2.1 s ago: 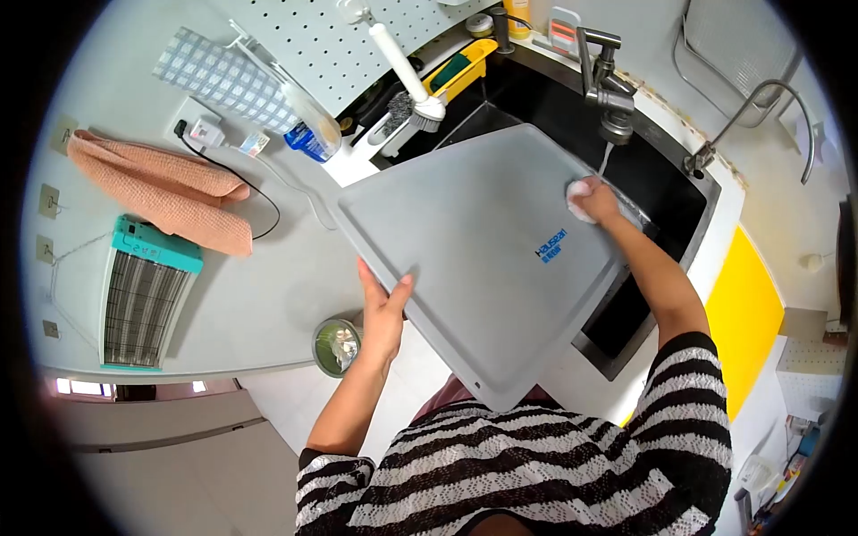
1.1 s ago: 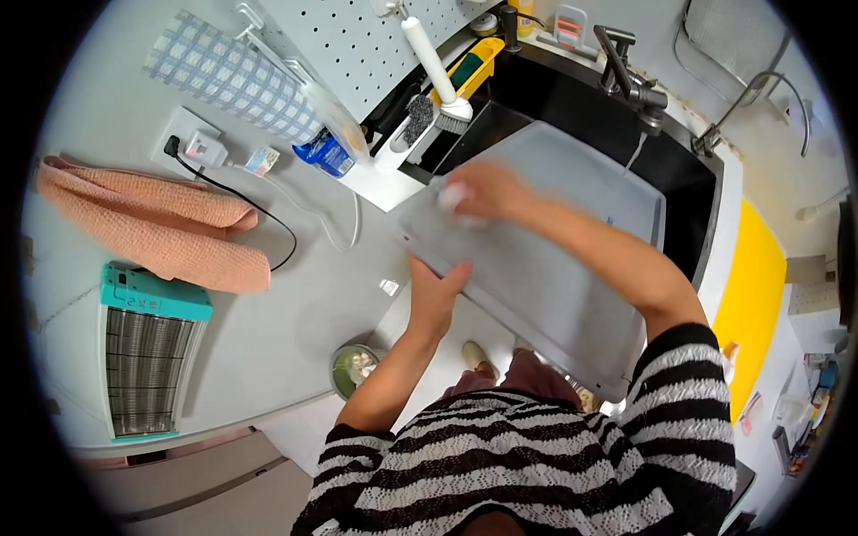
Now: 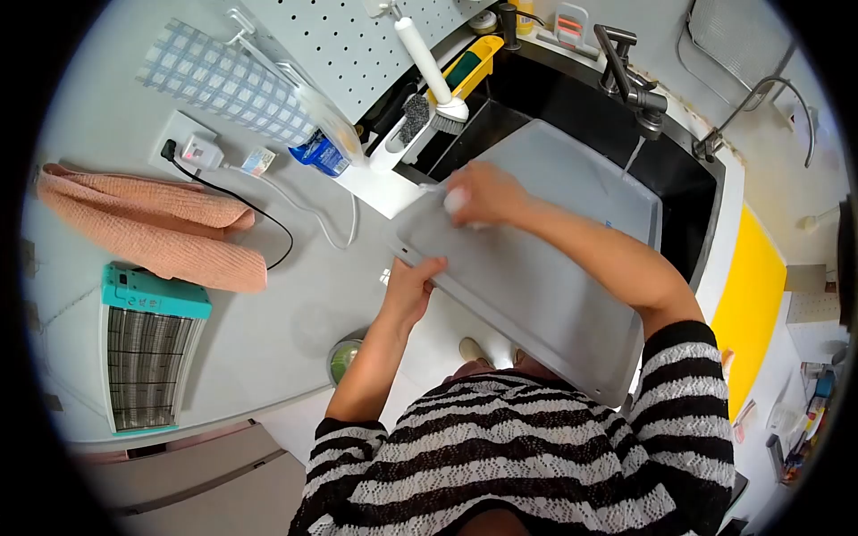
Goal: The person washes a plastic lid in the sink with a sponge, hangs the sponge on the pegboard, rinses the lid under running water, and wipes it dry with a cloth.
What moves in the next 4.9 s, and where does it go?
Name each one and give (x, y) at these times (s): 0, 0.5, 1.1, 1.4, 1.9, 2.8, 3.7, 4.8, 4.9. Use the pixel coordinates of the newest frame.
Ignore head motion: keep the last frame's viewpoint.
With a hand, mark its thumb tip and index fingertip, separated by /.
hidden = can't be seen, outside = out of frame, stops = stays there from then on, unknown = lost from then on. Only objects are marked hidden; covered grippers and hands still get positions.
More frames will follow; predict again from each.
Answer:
pink and white mesh sponge: (463, 204) (465, 197) (432, 205) (432, 205) (432, 201) (417, 203) (423, 223) (416, 212) (406, 227)
right hand: (459, 222)/(455, 193) (466, 217)/(461, 182) (421, 232)/(429, 196) (422, 224)/(432, 188) (422, 222)/(431, 188) (417, 219)/(415, 191) (441, 232)/(423, 225) (428, 220)/(415, 200) (415, 237)/(405, 219)

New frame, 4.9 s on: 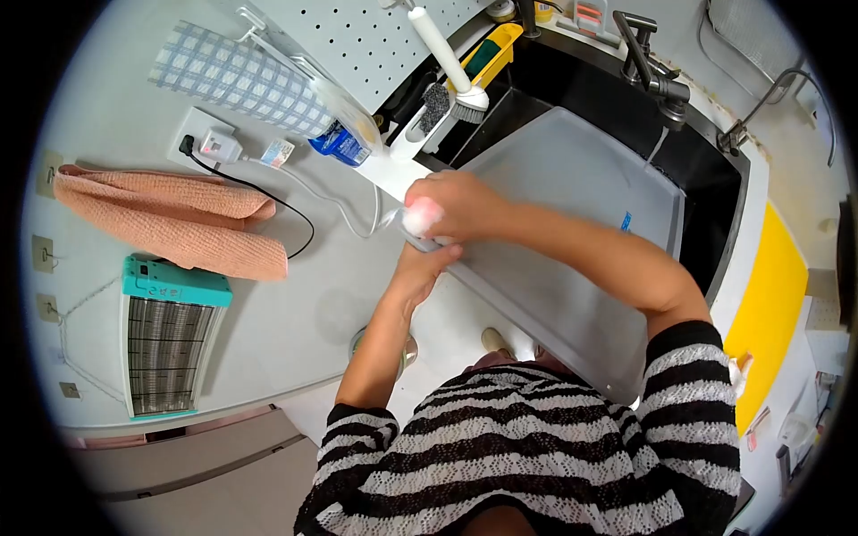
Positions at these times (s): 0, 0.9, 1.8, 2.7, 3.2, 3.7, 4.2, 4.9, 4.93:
large gray plastic lid: (559, 247) (567, 243) (547, 250) (544, 263) (553, 267) (611, 266) (667, 251) (673, 232) (673, 233)
pink and white mesh sponge: (424, 217) (623, 178) (705, 214) (736, 248) (757, 288) (768, 368) (760, 401) (733, 409) (735, 409)
left hand: (459, 247)/(450, 215) (463, 246)/(452, 216) (395, 255)/(396, 231) (380, 226)/(394, 213) (411, 199)/(423, 191) (463, 161)/(467, 153) (556, 125)/(555, 123) (592, 112)/(597, 110) (593, 113)/(598, 113)
right hand: (433, 228)/(423, 209) (615, 176)/(619, 162) (697, 198)/(698, 193) (750, 228)/(738, 222) (773, 273)/(764, 260) (789, 359)/(781, 340) (781, 400)/(774, 379) (755, 412)/(751, 390) (756, 412)/(752, 391)

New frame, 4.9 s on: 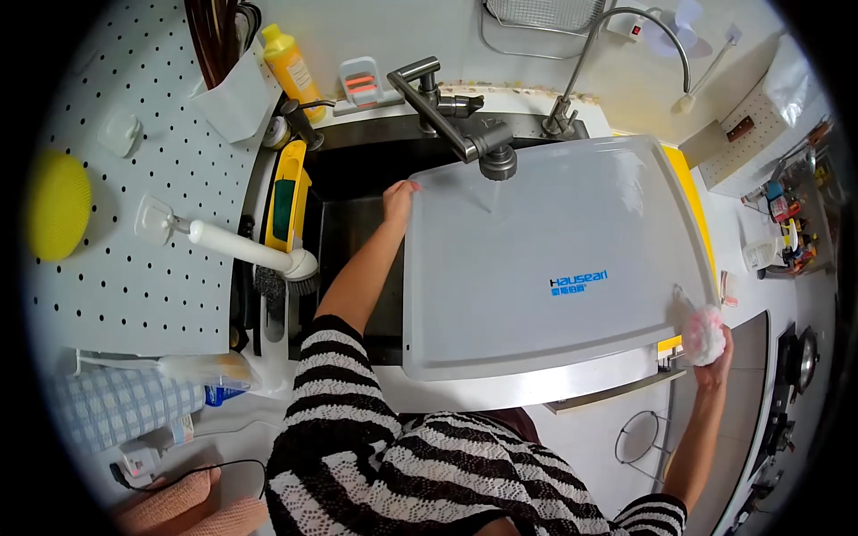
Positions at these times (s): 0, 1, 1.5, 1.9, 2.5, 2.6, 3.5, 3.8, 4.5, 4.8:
pink and white mesh sponge: (702, 335) (563, 229) (503, 207) (454, 205) (441, 207) (445, 185) (439, 213) (428, 220) (448, 190) (434, 189)
left hand: (413, 188)/(417, 184) (435, 186)/(415, 190) (437, 191)/(423, 197) (420, 175)/(425, 183) (412, 191)/(432, 190) (415, 191)/(433, 190) (427, 245)/(420, 211) stops
right hand: (723, 322)/(707, 311) (561, 243)/(562, 211) (506, 216)/(505, 188) (458, 212)/(459, 187) (434, 208)/(431, 192) (438, 193)/(439, 170) (445, 221)/(432, 204) (432, 224)/(421, 211) (449, 199)/(442, 185) (438, 195)/(434, 184)

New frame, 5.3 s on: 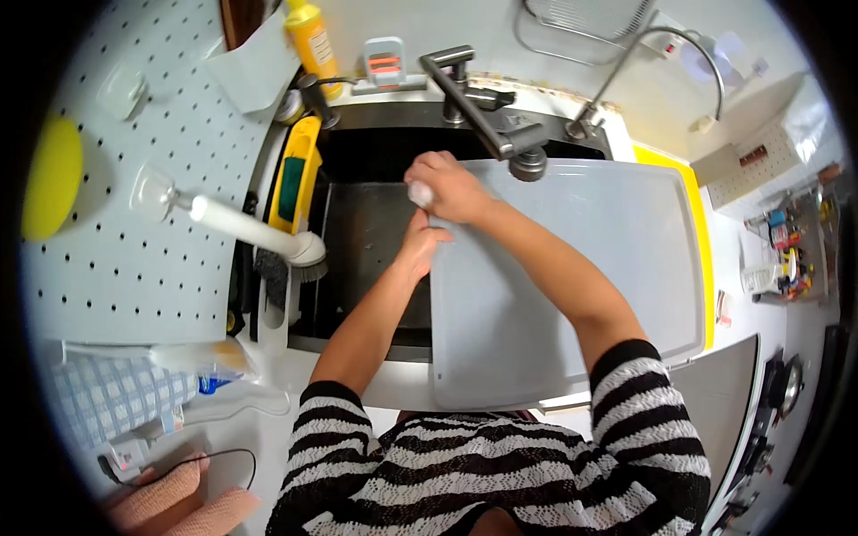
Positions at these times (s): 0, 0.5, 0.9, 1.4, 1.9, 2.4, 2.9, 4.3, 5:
large gray plastic lid: (568, 279) (568, 276) (570, 275) (559, 268) (551, 265) (558, 275) (583, 284) (595, 278) (613, 210)
pink and white mesh sponge: (422, 193) (554, 183) (587, 180) (594, 263) (664, 248) (620, 266) (707, 271) (753, 203) (781, 215)
left hand: (448, 236)/(445, 202) (447, 232)/(444, 201) (444, 229)/(441, 211) (447, 186)/(444, 178) (435, 188)/(427, 180) (446, 206)/(427, 189) (438, 222)/(431, 217) (324, 249)/(360, 229) (331, 272)/(320, 227)
right hand: (431, 197)/(416, 180) (553, 195)/(548, 177) (586, 196)/(583, 174) (592, 285)/(592, 245) (658, 263)/(665, 235) (621, 287)/(625, 244) (718, 266)/(710, 252) (773, 207)/(760, 189) (793, 203)/(780, 185)

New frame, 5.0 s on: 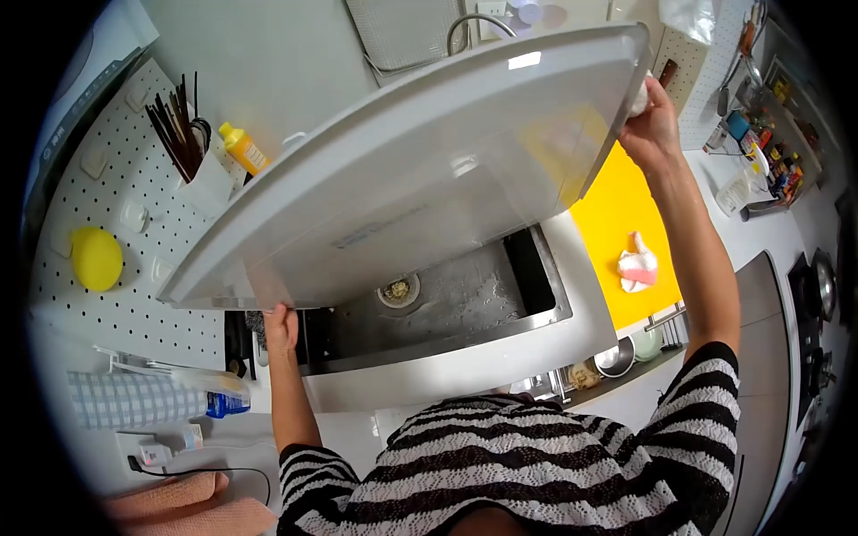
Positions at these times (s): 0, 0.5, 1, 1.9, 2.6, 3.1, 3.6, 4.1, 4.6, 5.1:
large gray plastic lid: (416, 194) (427, 156) (490, 186) (602, 261) (487, 280) (454, 279) (456, 284) (474, 284) stops
pink and white mesh sponge: (639, 96) (660, 24) (696, 21) (806, 144) (643, 147) (489, 192) (372, 220) (514, 236) (546, 201) (451, 328)
left hand: (280, 307)/(272, 281) (279, 275)/(284, 257) (331, 244)/(352, 241) (441, 272)/(459, 272) (349, 269)/(369, 282) (345, 268)/(360, 282) (350, 273)/(362, 285) stops
right hand: (643, 75)/(621, 70) (680, 18)/(650, 7) (716, 18)/(695, 10) (816, 137)/(801, 131) (648, 129)/(642, 131) (487, 208)/(489, 180) (375, 233)/(369, 211) (509, 257)/(499, 233) (549, 215)/(544, 190) (468, 343)/(455, 312)

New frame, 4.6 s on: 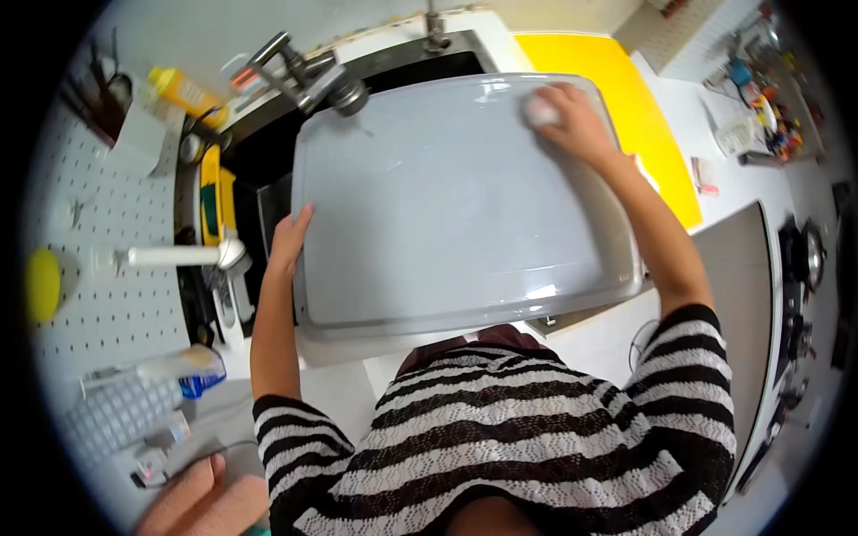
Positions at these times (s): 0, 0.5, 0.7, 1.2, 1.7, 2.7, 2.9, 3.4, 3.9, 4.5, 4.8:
large gray plastic lid: (459, 208) (460, 208) (451, 210) (433, 211) (416, 210) (410, 209) (408, 207) (469, 201) (472, 192) (460, 184) (448, 186)
pink and white mesh sponge: (542, 110) (431, 266) (479, 232) (297, 336) (298, 338) (327, 316) (318, 351) (573, 269) (626, 161) (392, 181) (403, 100)
left hand: (309, 206)/(315, 213) (310, 203)/(317, 213) (306, 205)/(318, 214) (294, 202)/(316, 209) (262, 210)/(313, 204) (303, 214)/(316, 212) (303, 217)/(315, 215) (323, 222)/(319, 209) (322, 224)/(315, 209) (322, 222)/(318, 213) (314, 217)/(313, 215)
right hand: (545, 126)/(540, 97) (453, 283)/(436, 247) (477, 250)/(468, 215) (316, 336)/(285, 329) (311, 328)/(286, 330) (350, 316)/(317, 314) (341, 352)/(310, 354) (569, 296)/(566, 266) (620, 161)/(632, 141) (405, 166)/(387, 146) (404, 112)/(395, 84)

